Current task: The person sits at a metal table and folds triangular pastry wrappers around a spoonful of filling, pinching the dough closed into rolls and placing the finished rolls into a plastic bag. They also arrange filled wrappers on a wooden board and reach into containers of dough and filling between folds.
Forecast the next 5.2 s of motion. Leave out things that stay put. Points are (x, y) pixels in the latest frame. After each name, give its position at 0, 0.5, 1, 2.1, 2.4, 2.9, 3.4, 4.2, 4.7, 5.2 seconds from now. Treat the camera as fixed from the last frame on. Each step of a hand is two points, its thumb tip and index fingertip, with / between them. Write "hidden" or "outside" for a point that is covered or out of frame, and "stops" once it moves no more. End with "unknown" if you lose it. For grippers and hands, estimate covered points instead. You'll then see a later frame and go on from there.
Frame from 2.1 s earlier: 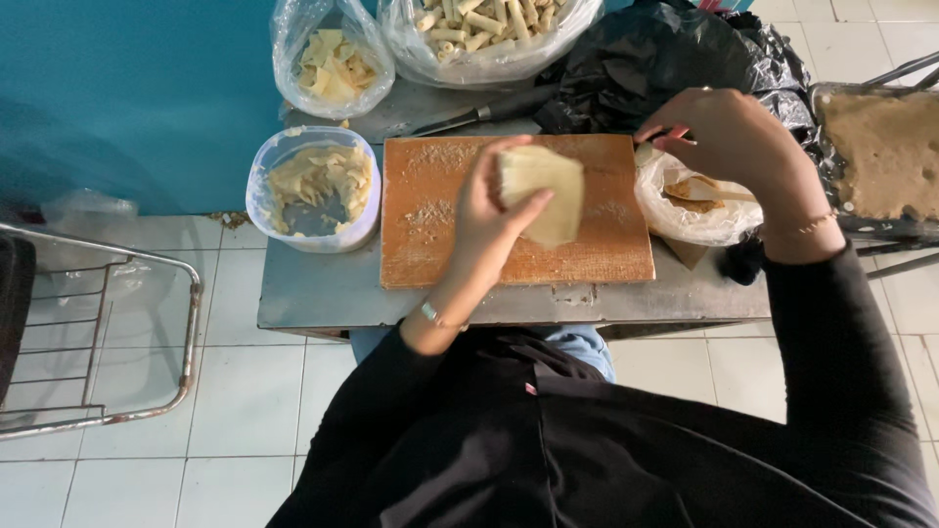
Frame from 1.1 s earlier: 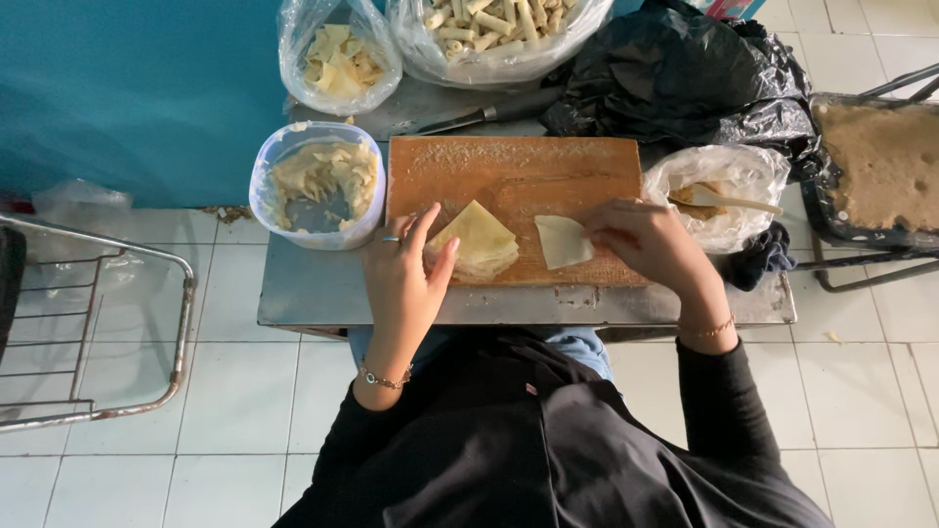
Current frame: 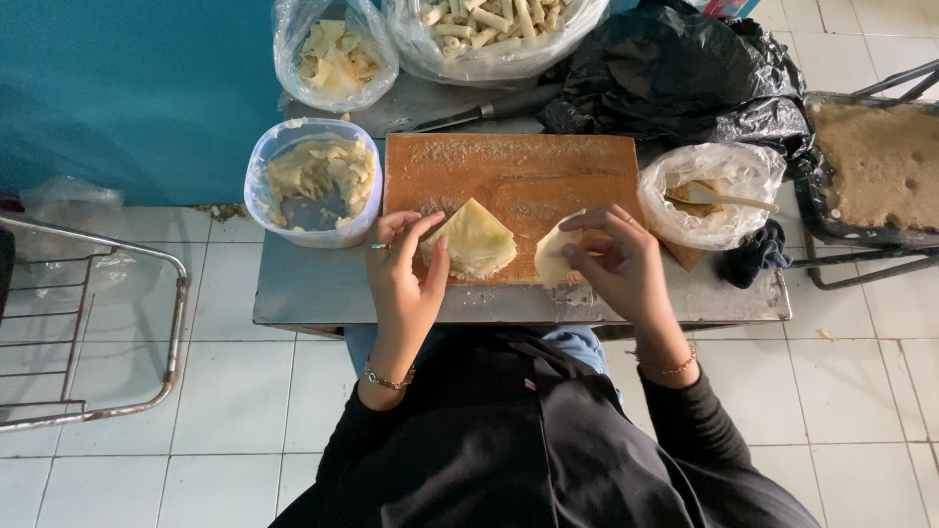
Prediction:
stack of triangular pastry wrappers: (474, 241) (474, 241) (474, 241) (477, 243) (478, 242) (480, 241) (472, 241) (405, 226) (383, 226) (361, 226)
single triangular pastry wrapper: (562, 252) (598, 240) (606, 244) stops
single triangular pastry wrapper: hidden hidden hidden hidden hidden hidden (517, 231) (531, 240) (531, 241) (547, 242)
single triangular pastry wrapper: hidden hidden hidden hidden hidden hidden hidden (467, 253) (467, 253) (438, 256)
left hand: (443, 239)/(437, 216) (446, 239)/(437, 217) (463, 250)/(432, 230) (487, 263)/(460, 241) (487, 269)/(462, 233) (482, 269)/(464, 233) (481, 260)/(454, 218) (404, 241)/(373, 208) (379, 240)/(343, 210) (356, 239)/(314, 212)
right hand: (568, 248)/(567, 226) (619, 255)/(613, 242) (613, 265)/(612, 246) (490, 278)/(490, 259) (494, 270)/(490, 253) (497, 264)/(495, 250) (541, 238)/(540, 236) (535, 263)/(537, 259) (501, 273)/(508, 252) (428, 257)/(421, 242)

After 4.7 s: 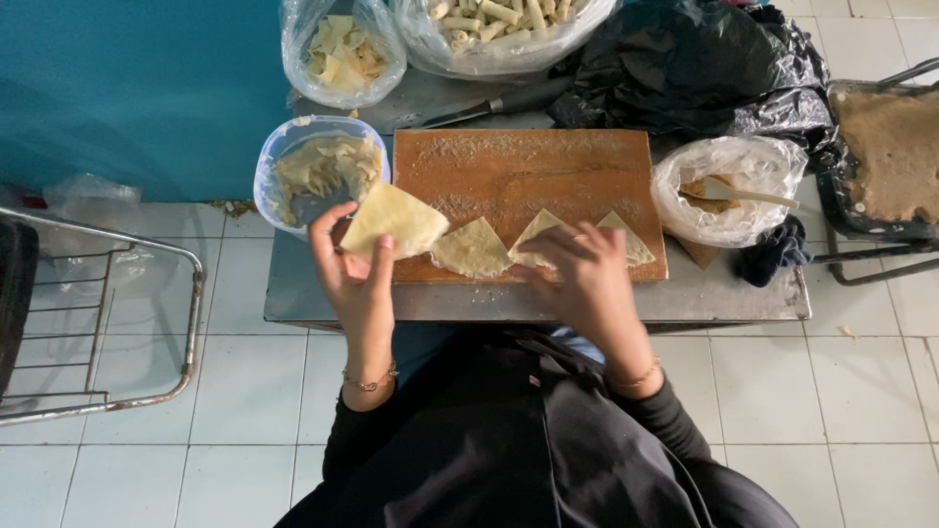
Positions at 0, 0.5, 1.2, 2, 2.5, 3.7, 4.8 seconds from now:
stack of triangular pastry wrappers: (392, 223) (369, 223) (360, 222) (388, 226) (476, 250) (492, 267) (470, 247)
single triangular pastry wrapper: (474, 249) (447, 253) (440, 241) stops
single triangular pastry wrapper: hidden hidden hidden hidden hidden (536, 255) (581, 175)
left hand: (388, 237)/(352, 207) (365, 236)/(323, 209) (356, 237)/(312, 213) (386, 239)/(344, 209) (475, 263)/(447, 221) (497, 283)/(484, 229) (472, 264)/(450, 218)
right hand: (511, 269)/(518, 249) (437, 254)/(430, 239) (467, 256)/(459, 233) (526, 265)/(531, 262) (521, 279)/(530, 258) (556, 246)/(547, 246) (594, 199)/(592, 183)

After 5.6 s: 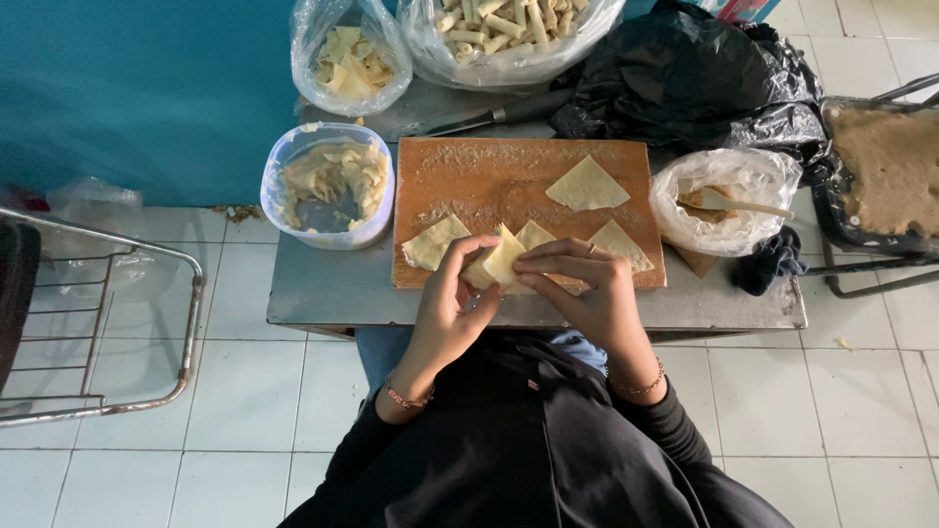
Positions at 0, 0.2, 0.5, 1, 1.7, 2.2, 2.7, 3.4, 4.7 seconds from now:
stack of triangular pastry wrappers: (497, 261) (498, 261) (497, 261) (497, 267) (380, 249) (361, 286) (349, 285) (340, 287) (340, 287)
single triangular pastry wrapper: hidden hidden hidden (520, 259) (488, 185) (487, 187) (487, 187) (499, 184) (499, 184)
left hand: (501, 291)/(495, 242) (502, 290)/(496, 242) (502, 290)/(497, 242) (502, 287)/(485, 233) (372, 269)/(359, 230) (341, 302)/(341, 271) (336, 285)/(325, 267) (300, 227)/(252, 197) (332, 268)/(283, 221)
right hand: (524, 280)/(521, 261) (523, 282)/(521, 263) (519, 282)/(521, 266) (534, 267)/(534, 261) (495, 194)/(504, 187) (498, 205)/(500, 199) (505, 194)/(499, 191) (413, 211)/(413, 188) (375, 262)/(336, 230)

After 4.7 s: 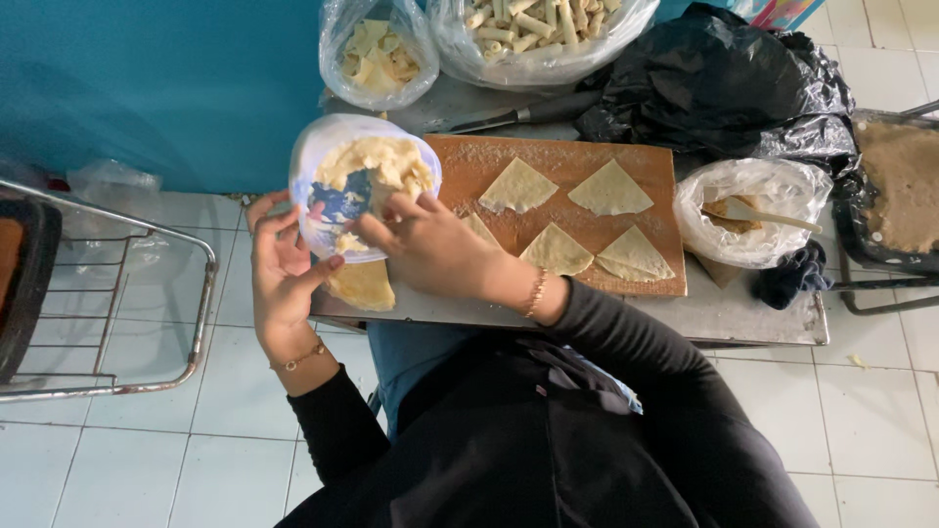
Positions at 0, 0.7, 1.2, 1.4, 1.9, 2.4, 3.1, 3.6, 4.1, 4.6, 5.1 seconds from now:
left hand: (346, 261)/(301, 212) (350, 265)/(306, 214) (350, 264)/(305, 212) (350, 263)/(306, 212) (352, 265)/(308, 213) (354, 247)/(306, 191) (308, 218)/(270, 188) (463, 272)/(466, 249) (478, 282)/(468, 252) (474, 282)/(467, 253) (463, 274)/(459, 245)
right hand: (390, 257)/(353, 223) (391, 272)/(352, 238) (394, 260)/(371, 227) (385, 262)/(358, 230) (374, 261)/(358, 226) (441, 227)/(438, 178) (494, 265)/(491, 245) (504, 249)/(496, 220) (480, 273)/(468, 228) (473, 273)/(482, 243) (472, 291)/(477, 254)

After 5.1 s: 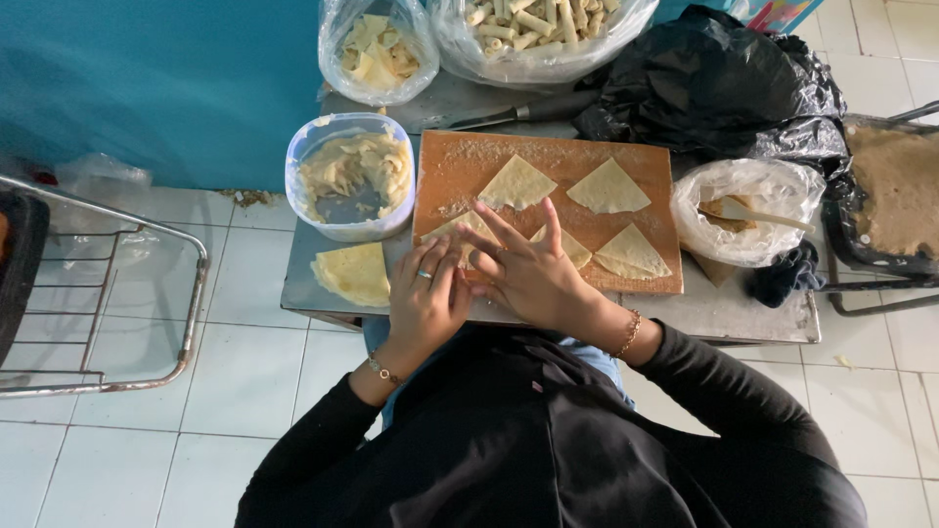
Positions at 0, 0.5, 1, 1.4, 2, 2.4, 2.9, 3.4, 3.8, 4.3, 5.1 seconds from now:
left hand: (459, 272)/(457, 242) (458, 274)/(454, 248) (502, 289)/(508, 259) (541, 299)/(550, 259) (541, 297)/(549, 262) (539, 296)/(549, 259) (535, 300)/(536, 271) (538, 297)/(543, 264) (606, 317)/(612, 272) (611, 316)/(623, 265) (609, 317)/(620, 268)
right hand: (469, 288)/(473, 252) (462, 278)/(478, 234) (564, 265)/(555, 219) (569, 282)/(552, 236) (553, 278)/(544, 233) (542, 291)/(548, 241) (517, 300)/(536, 258) (536, 300)/(565, 238) (656, 266)/(655, 221) (673, 271)/(668, 253) (628, 280)/(636, 233)

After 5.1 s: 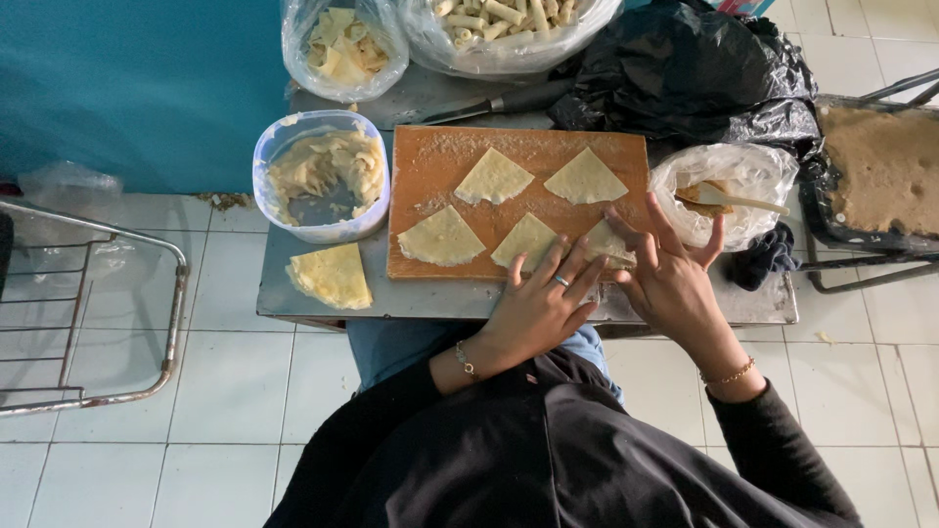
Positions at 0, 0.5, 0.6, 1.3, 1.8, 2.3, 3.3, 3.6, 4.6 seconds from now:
lavender plastic tub of pale paste: (321, 175) (321, 175) (321, 175) (321, 175) (321, 175) (321, 175) (314, 156) (315, 145) (322, 156)
left hand: (594, 307)/(602, 258) (584, 303)/(594, 263) (579, 300)/(592, 262) (576, 301)/(588, 266) (576, 302)/(593, 268) (263, 138)/(252, 112) (256, 131)/(260, 131) (263, 155)/(241, 125) (293, 190)/(264, 150)
right hand: (611, 269)/(617, 222) (571, 319)/(606, 263) (569, 326)/(601, 267) (615, 289)/(637, 247) (649, 280)/(672, 264) (622, 283)/(645, 272) (579, 285)/(596, 260) (504, 263)/(503, 224) (346, 222)/(319, 191)

